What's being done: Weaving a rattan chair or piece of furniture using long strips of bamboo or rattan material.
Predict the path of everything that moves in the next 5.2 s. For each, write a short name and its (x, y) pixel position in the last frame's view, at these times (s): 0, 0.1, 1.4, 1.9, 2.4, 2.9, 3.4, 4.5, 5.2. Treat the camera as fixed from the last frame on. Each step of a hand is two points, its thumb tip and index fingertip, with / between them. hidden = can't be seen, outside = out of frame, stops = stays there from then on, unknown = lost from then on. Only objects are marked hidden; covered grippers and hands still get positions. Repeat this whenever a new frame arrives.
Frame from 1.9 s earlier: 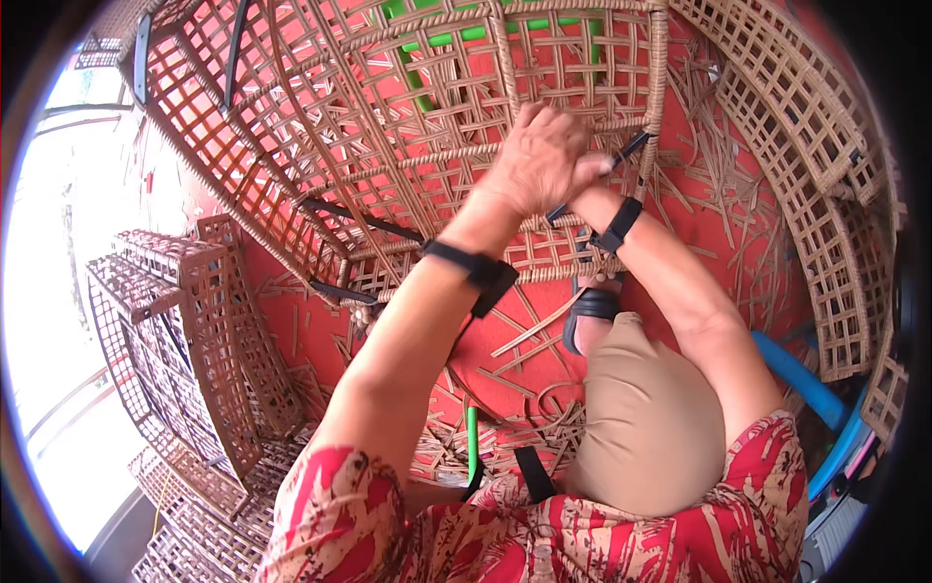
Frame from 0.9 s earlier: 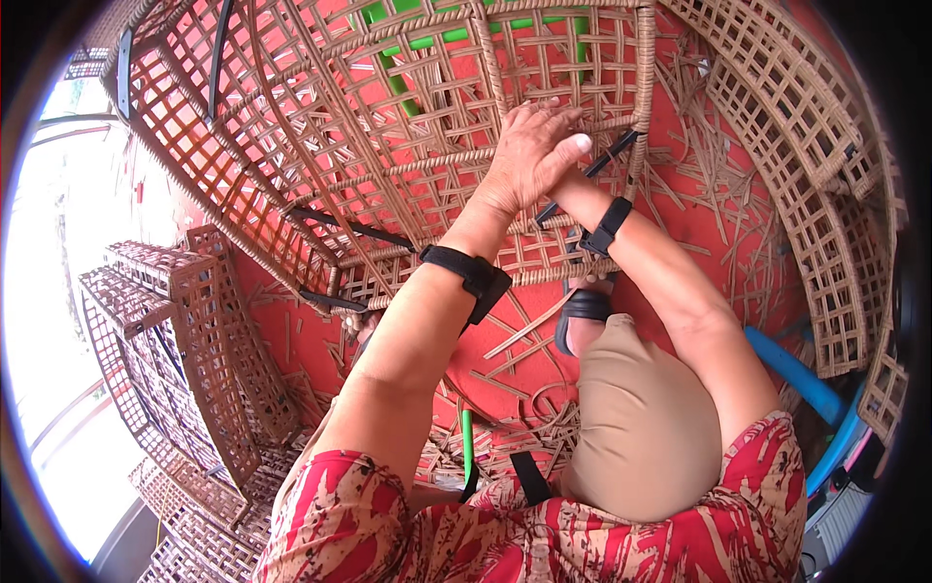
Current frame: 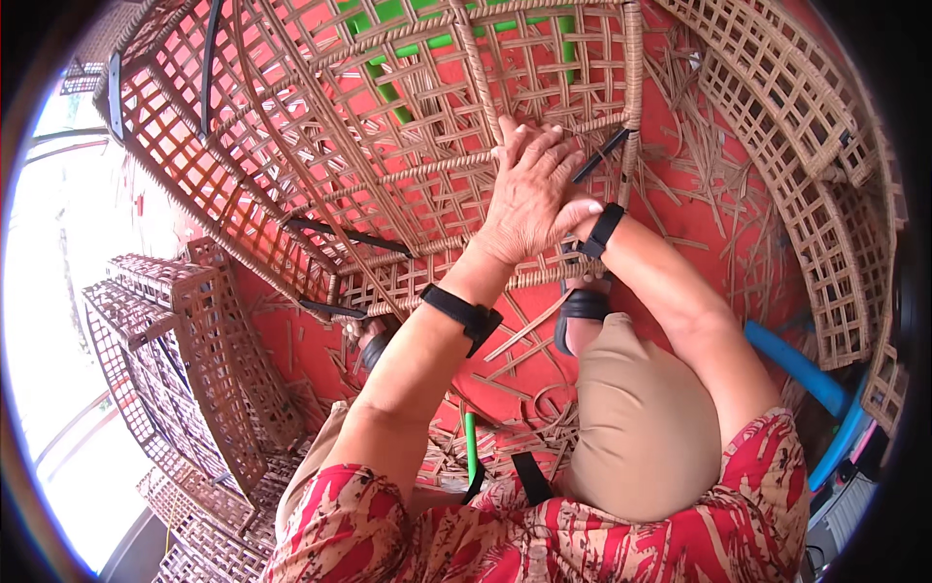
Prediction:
left hand: (597, 198)/(578, 147) (594, 193)/(576, 145) (400, 147)/(457, 101) (399, 149)/(462, 104) (435, 139)/(459, 111) (418, 150)/(460, 118) (461, 252)/(508, 256) (524, 336)/(518, 346) (524, 362)/(519, 374)
right hand: (499, 145)/(504, 144) (497, 146)/(503, 146) (499, 136)/(500, 134) (502, 134)/(505, 135) (503, 136)/(505, 133) (504, 137)/(505, 128) stops

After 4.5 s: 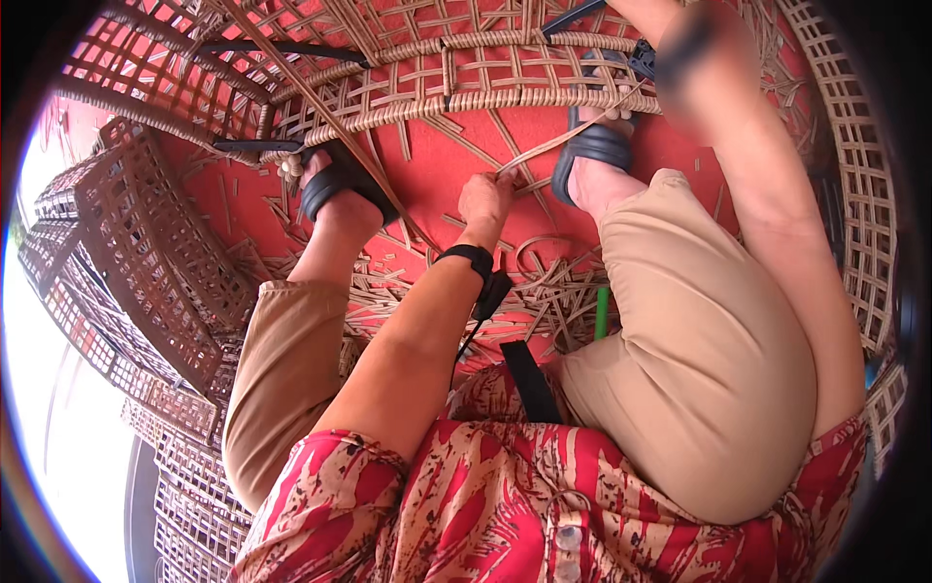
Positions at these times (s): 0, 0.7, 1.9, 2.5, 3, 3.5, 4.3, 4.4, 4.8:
left hand: (513, 173)/(504, 184) (509, 204)/(502, 217) outside outside outside outside outside outside outside

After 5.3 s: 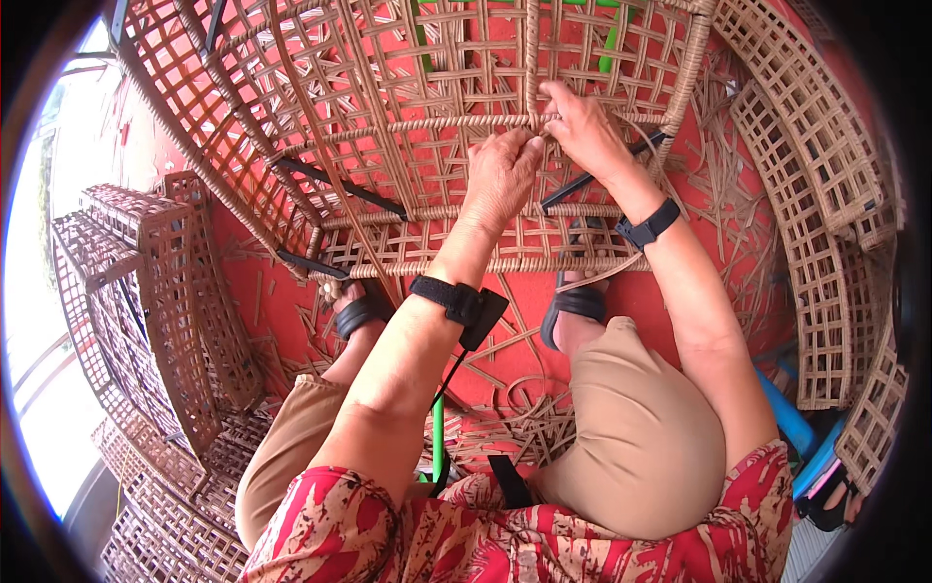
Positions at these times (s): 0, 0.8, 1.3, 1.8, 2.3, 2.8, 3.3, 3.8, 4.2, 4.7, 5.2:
thin tan rattan binding strip: (663, 182) (556, 173) (609, 254) (568, 247) (569, 251) (561, 262) (567, 263) (568, 270) (564, 264) (569, 260) (545, 254)
left hand: (538, 144)/(532, 155) (586, 221)/(569, 224) (587, 336)/(577, 337) (527, 142)/(535, 139) (537, 138)/(537, 143) (536, 137)/(535, 147) (534, 137)/(525, 137) (531, 149)/(514, 141) (540, 197)/(519, 198) (537, 173)/(525, 174) (532, 145)/(529, 146)
right hand: (551, 118)/(543, 87) (541, 131)/(552, 119) (549, 145)/(551, 145) (547, 149)/(543, 146) (553, 140)/(550, 141) (549, 159)/(551, 132) (539, 168)/(545, 129) (539, 161)/(540, 134) (524, 152)/(535, 138) (540, 152)/(537, 136) (548, 149)/(552, 145)

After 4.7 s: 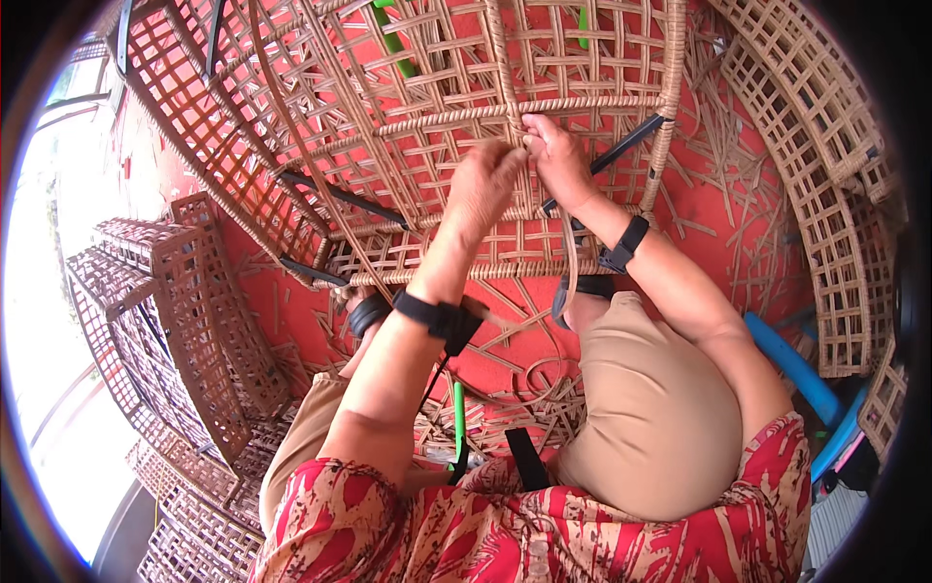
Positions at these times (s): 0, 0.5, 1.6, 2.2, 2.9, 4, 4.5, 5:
thin tan rattan binding strip: (569, 240) (545, 237) (567, 225) (556, 240) (565, 251) (565, 232) (562, 258) (564, 245)
left hand: (525, 157)/(515, 160) (519, 130)/(517, 131) (579, 261)/(556, 249) (527, 147)/(515, 148) (521, 151)/(513, 147) (600, 294)/(583, 304) (524, 152)/(517, 153) (521, 156)/(512, 149)
right hand: (528, 136)/(523, 120) (535, 132)/(538, 128) (516, 151)/(527, 127) (540, 145)/(538, 141) (531, 148)/(529, 131) (531, 156)/(531, 138) (541, 149)/(537, 143) (526, 159)/(519, 133)

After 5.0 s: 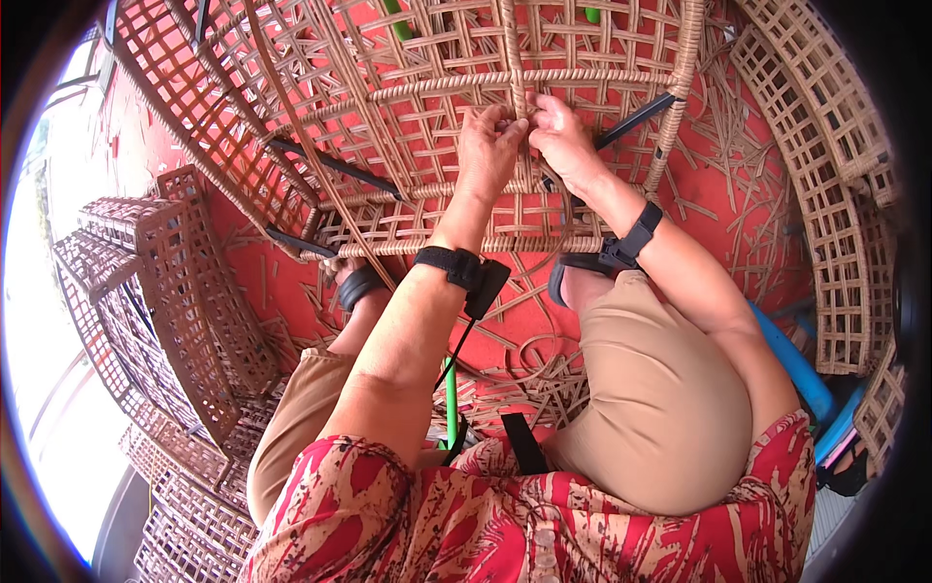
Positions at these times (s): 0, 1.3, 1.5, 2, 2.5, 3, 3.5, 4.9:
thin tan rattan binding strip: (565, 219) (589, 246) (592, 251) (601, 239) (598, 241) (604, 236) (606, 252) (599, 249)
left hand: (523, 125)/(514, 118) (526, 127)/(519, 124) (526, 128)/(517, 124) (524, 130)/(520, 124) (534, 135)/(527, 123) (534, 142)/(523, 121) (524, 141)/(513, 124) (530, 136)/(517, 136)
right hand: (528, 128)/(522, 102) (544, 130)/(548, 132) (541, 130)/(538, 113) (536, 136)/(531, 94) (538, 142)/(527, 107) (541, 136)/(528, 96) (539, 142)/(536, 118) (545, 129)/(547, 128)

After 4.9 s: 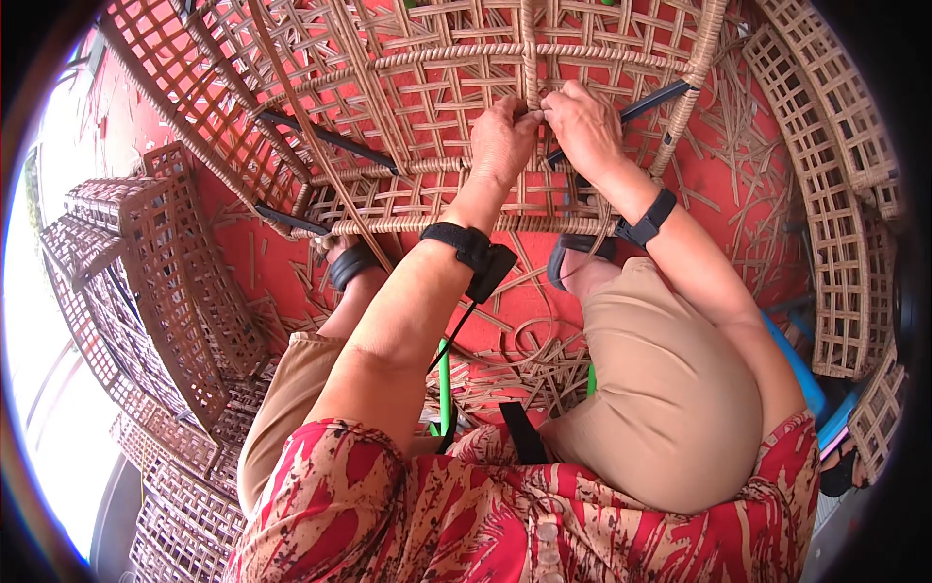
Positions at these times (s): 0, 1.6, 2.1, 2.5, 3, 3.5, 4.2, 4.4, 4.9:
thin tan rattan binding strip: (603, 233) (582, 198) (596, 224) (592, 219) (552, 185) (559, 227) (605, 239) (607, 241) (588, 242)
left hand: (536, 114)/(522, 113) (549, 183)/(539, 177) (534, 120)/(529, 123) (530, 127)/(523, 121) (535, 168)/(515, 169) (530, 139)/(514, 131) (538, 131)/(535, 135) stops
right hand: (553, 107)/(555, 107) (535, 127)/(540, 118) (552, 120)/(552, 120) (549, 130)/(539, 106) (526, 135)/(542, 119) (545, 134)/(544, 129) (547, 123)/(549, 122) (548, 127)/(551, 123) (537, 137)/(533, 126)

